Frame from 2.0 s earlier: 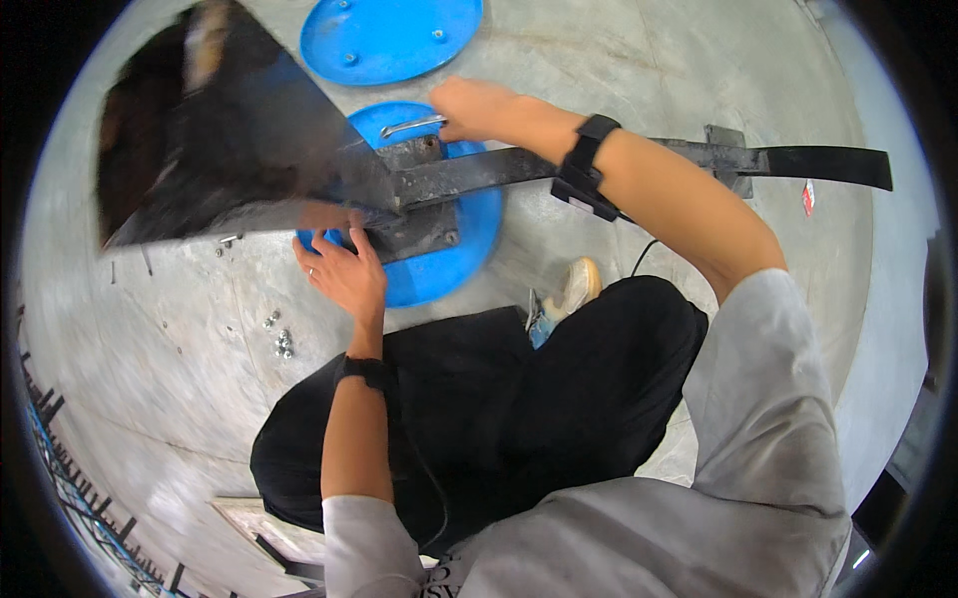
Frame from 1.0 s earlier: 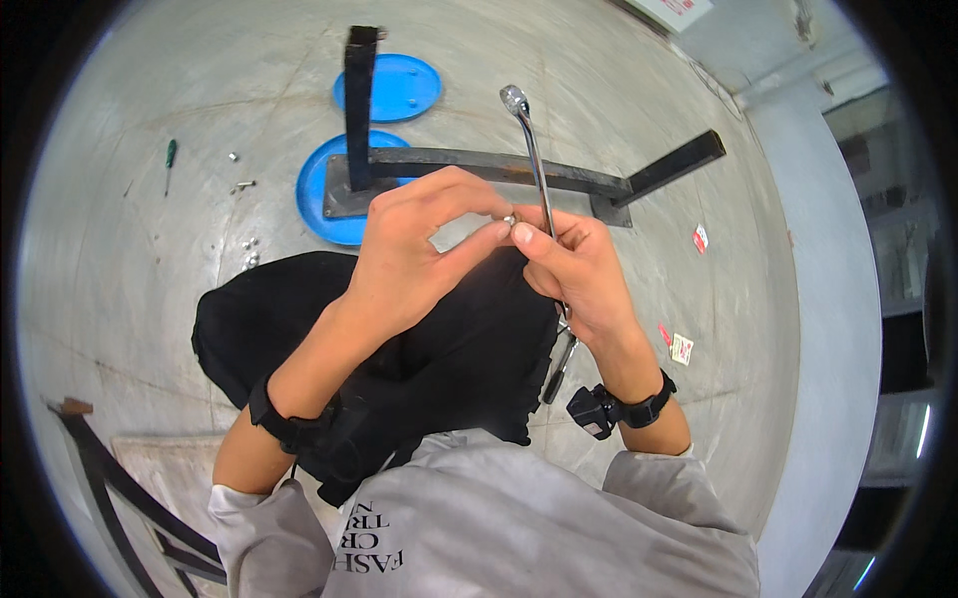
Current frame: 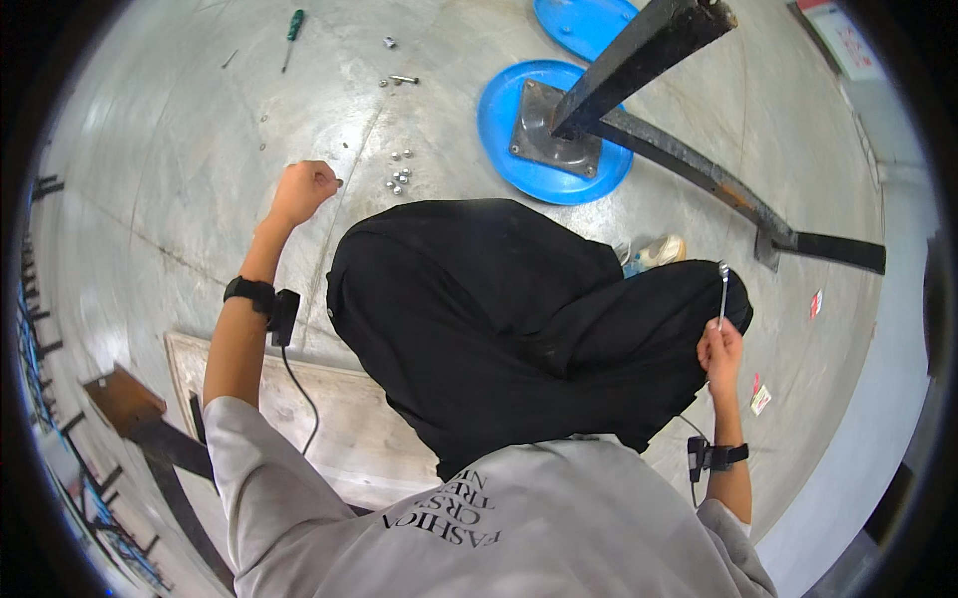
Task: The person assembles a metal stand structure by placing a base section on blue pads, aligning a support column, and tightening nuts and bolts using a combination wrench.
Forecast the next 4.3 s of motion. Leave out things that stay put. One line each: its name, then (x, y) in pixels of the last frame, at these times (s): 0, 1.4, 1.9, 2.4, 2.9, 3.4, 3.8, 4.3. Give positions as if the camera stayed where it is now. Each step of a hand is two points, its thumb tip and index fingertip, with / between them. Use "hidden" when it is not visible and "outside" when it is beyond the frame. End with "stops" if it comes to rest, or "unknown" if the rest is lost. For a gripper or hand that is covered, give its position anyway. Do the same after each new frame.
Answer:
silver combination wrench: (721, 311) (701, 305) (715, 312) (714, 309) (726, 318) (716, 319) (724, 322) (711, 335)
black steel two-leg frame with bare mounting plates: (696, 169) (728, 188) (721, 183) (757, 205) (776, 239) stops
round blue plastic seat: (555, 132) (555, 132) (555, 132) (555, 132) (555, 132) (523, 138) (588, 88) (587, 31)
left hand: (339, 182)/(330, 182) (633, 65)/(615, 15) (627, 57)/(617, 40) (717, 98)/(710, 66) (776, 207)/(771, 153) (453, 159)/(443, 168) (509, 97)/(508, 107) (538, 41)/(536, 48)
right hand: (710, 324)/(705, 338) (690, 330)/(683, 333) (701, 329)/(693, 331) (703, 326)/(693, 330) (711, 335)/(698, 336) (707, 338)/(694, 337) (713, 340)/(701, 339) (703, 348)/(690, 347)

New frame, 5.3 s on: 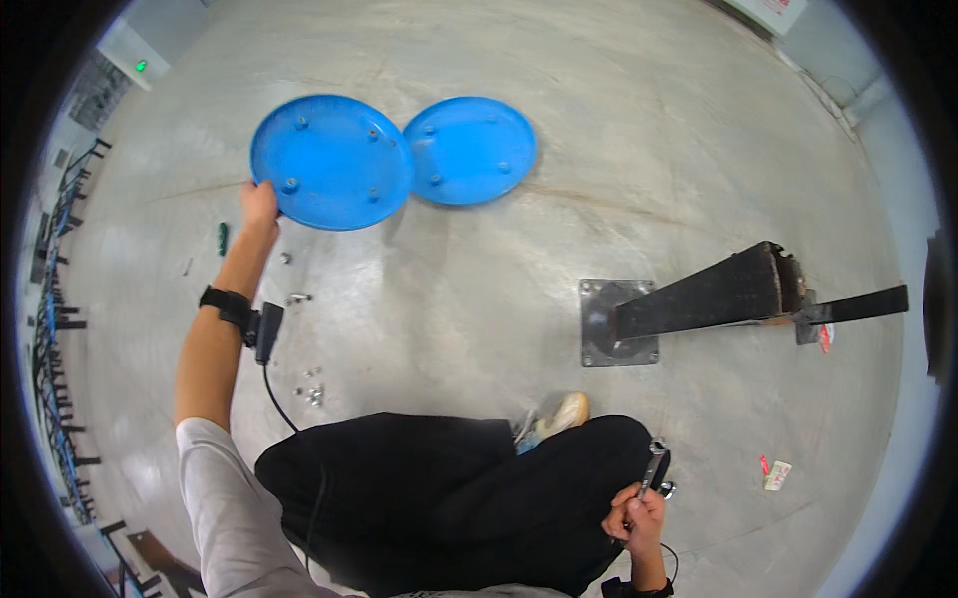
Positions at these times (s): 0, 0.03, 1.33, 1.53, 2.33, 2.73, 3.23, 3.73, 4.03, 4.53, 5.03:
silver combination wrench: (645, 483) (646, 479) (634, 488) (636, 482) (591, 476) (619, 463) (624, 448) (447, 458) (341, 473) (416, 514) outside
black steel two-leg frame with bare mounting plates: (733, 303) (733, 303) (733, 303) (733, 303) (722, 242) (740, 226) stops
round blue plastic seat: (331, 163) (313, 160) (452, 143) (456, 144) (504, 283) stops
left hand: (279, 186)/(283, 182) (258, 182)/(260, 176) (395, 165)/(396, 169) (407, 175)/(392, 176) (623, 164)/(600, 121) (584, 250)/(552, 282) outside outside outside outside outside
right hand: (628, 503)/(609, 505) (629, 502)/(609, 504) (624, 512)/(605, 508) (623, 511)/(605, 511) (585, 502)/(570, 502) (602, 477)/(574, 486) (634, 452)/(613, 448) (447, 463)/(432, 446) (362, 483)/(354, 466) (435, 525)/(419, 506) outside

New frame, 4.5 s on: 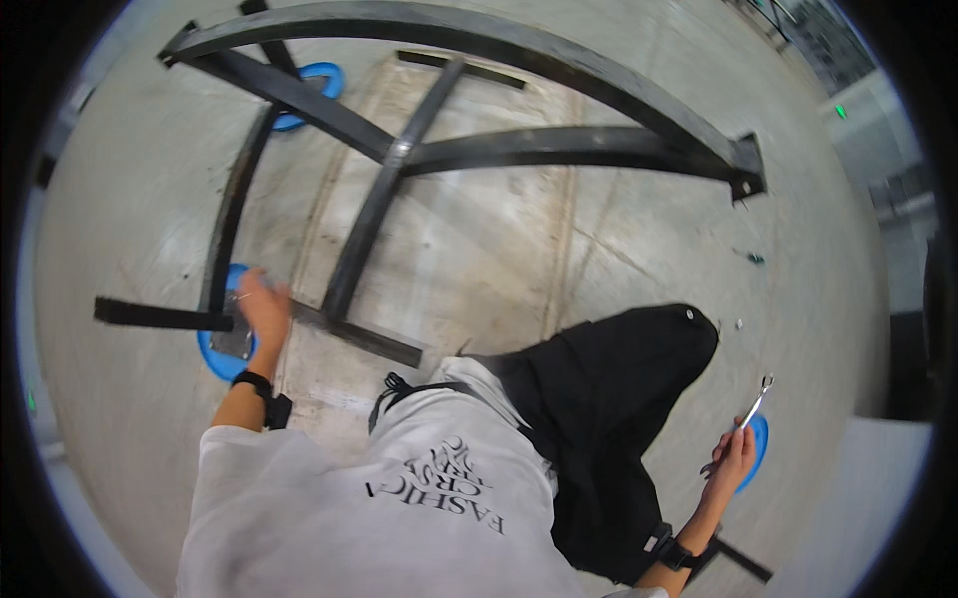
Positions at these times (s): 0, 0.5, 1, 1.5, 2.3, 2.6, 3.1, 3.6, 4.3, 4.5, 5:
silver combination wrench: (745, 422) (811, 408) (679, 87) (692, 110) (710, 111) (635, 106) (443, 201) (414, 216) (320, 117) (282, 55) (232, 241)
black steel two-leg frame with two blue seats attached: (235, 194) (235, 194) (235, 194) (235, 194) (235, 194) (235, 194) (230, 188) (223, 211) (222, 234) (218, 229) (235, 219)
left hand: (277, 289)/(258, 276) (371, 260)/(351, 228) (376, 259)/(356, 227) (378, 272)/(359, 242) (383, 267)/(366, 240) (246, 341)/(212, 345) (161, 280)/(146, 286) (167, 319)/(152, 322) (168, 371)/(156, 371) (155, 351)/(149, 355) (144, 349)/(135, 347)
right hand: (742, 430)/(738, 419) (805, 424)/(802, 415) (688, 106)/(683, 110) (692, 120)/(683, 132) (717, 126)/(712, 133) (622, 128)/(619, 137) (450, 210)/(458, 216) (413, 225)/(429, 235) (320, 138)/(337, 135) (279, 80)/(296, 71) (222, 258)/(239, 241)

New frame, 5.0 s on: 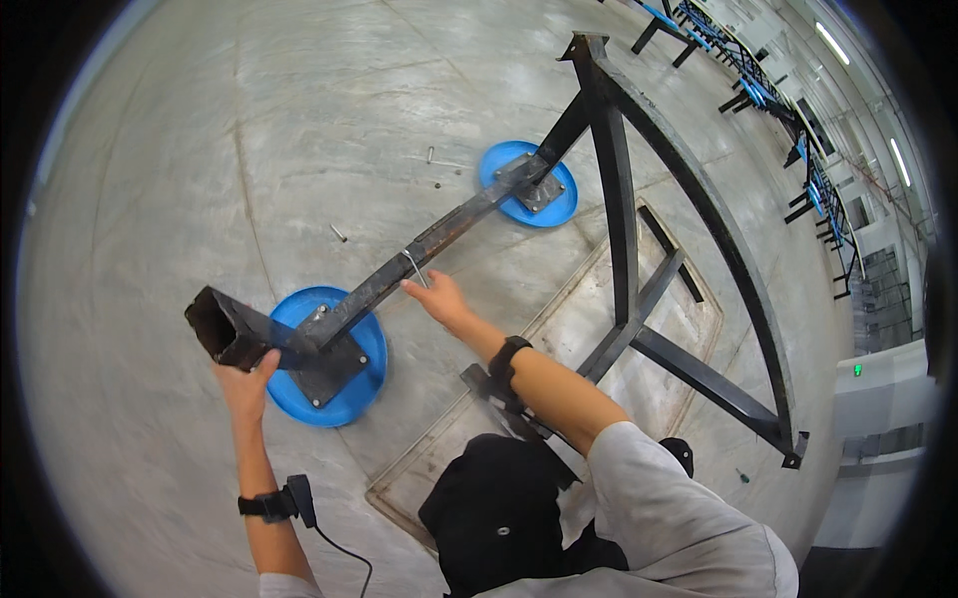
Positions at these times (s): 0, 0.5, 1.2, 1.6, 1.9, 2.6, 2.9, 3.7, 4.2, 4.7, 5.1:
silver combination wrench: (419, 274) (381, 286) (367, 291) (422, 304) (498, 364) (560, 117) (520, 76) (606, 154) (603, 168) (757, 279) (827, 422)
black steel two-leg frame with two blue seats attached: (424, 247) (414, 253) (398, 252) (380, 259) (378, 261) (356, 305) (355, 314) (398, 352) (401, 330) (438, 384) (562, 442)
left hand: (274, 347)/(246, 324) (258, 414)/(211, 364) (269, 433)/(213, 393) (261, 429)/(198, 403) (240, 422)/(194, 421) (208, 504)/(166, 499) (231, 509)/(193, 508) (379, 403)/(343, 376) (354, 409)/(344, 387) (329, 454)/(325, 436) (417, 468)/(413, 443)
right hand: (403, 286)/(421, 275) (368, 307)/(378, 310) (357, 314)/(367, 311) (419, 324)/(418, 320) (498, 381)/(495, 376) (531, 145)/(558, 132) (508, 96)/(530, 80) (577, 177)/(594, 164) (575, 194)/(597, 180) (736, 321)/(748, 301) (796, 454)/(803, 443)

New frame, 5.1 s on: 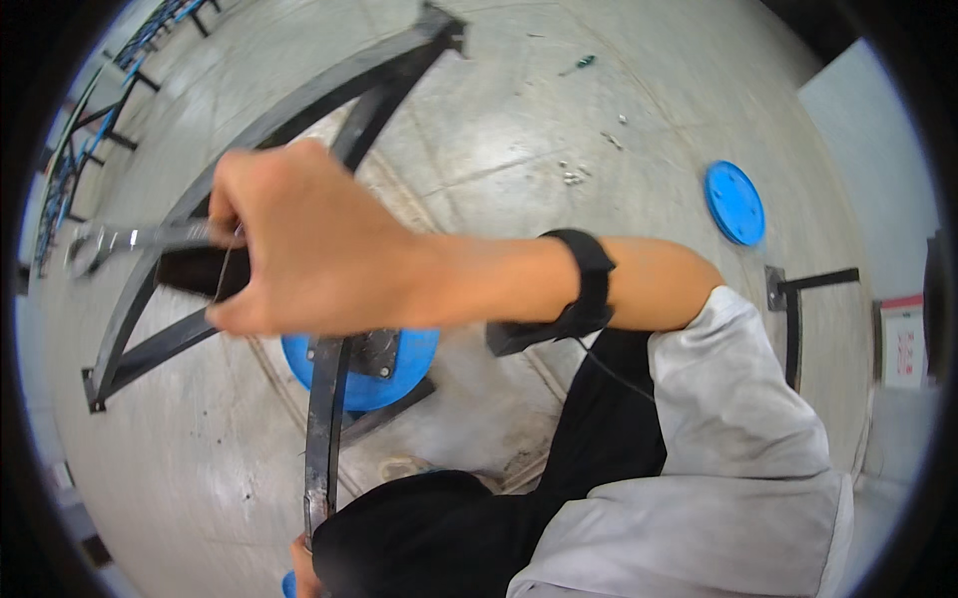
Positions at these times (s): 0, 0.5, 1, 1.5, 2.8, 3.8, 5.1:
silver combination wrench: (172, 238) (804, 135) (874, 329) (836, 413) (814, 390) hidden (824, 381)
black steel two-leg frame with two blue seats attached: (320, 463) (458, 320) (594, 332) (615, 327) (594, 285) (627, 242) (575, 243)
left hand: (332, 548)/(322, 538) (429, 392)/(418, 367) (596, 325)/(593, 309) (626, 281)/(627, 279) (600, 232)/(610, 233) (771, 352)/(791, 320) (763, 382)/(778, 357)
right hand: (245, 302)/(259, 232) (762, 140)/(769, 127) (855, 327)/(861, 327) (817, 408)/(823, 411) (788, 394)/(818, 383) (815, 381)/(832, 361) (805, 400)/(828, 362)

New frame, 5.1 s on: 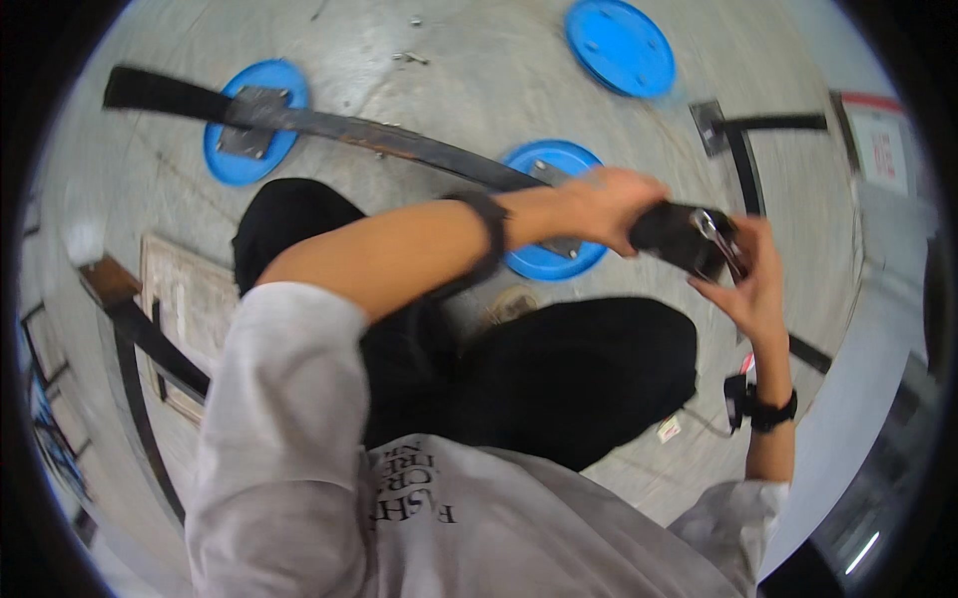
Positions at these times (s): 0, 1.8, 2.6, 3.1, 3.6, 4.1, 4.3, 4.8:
silver combination wrench: (724, 248) (725, 337) (715, 399) (720, 367) (707, 437) (598, 425) (561, 419) (488, 404)
black steel two-leg frame with two blue seats attached: (392, 142) (396, 76) (399, 93) stops
left hand: (630, 248)/(650, 211) (546, 148)/(561, 131) (602, 239)/(621, 218) (568, 282)/(590, 248) (547, 213)/(528, 231) (484, 124)/(476, 132) (478, 126)/(472, 129) (471, 130)/(467, 124)
right hand: (694, 274)/(729, 219) (729, 354)/(733, 342) (711, 410)/(721, 398) (713, 391)/(720, 380) (698, 443)/(693, 436) (471, 401)/(467, 392) (470, 401)/(462, 397) (465, 399)/(457, 398)

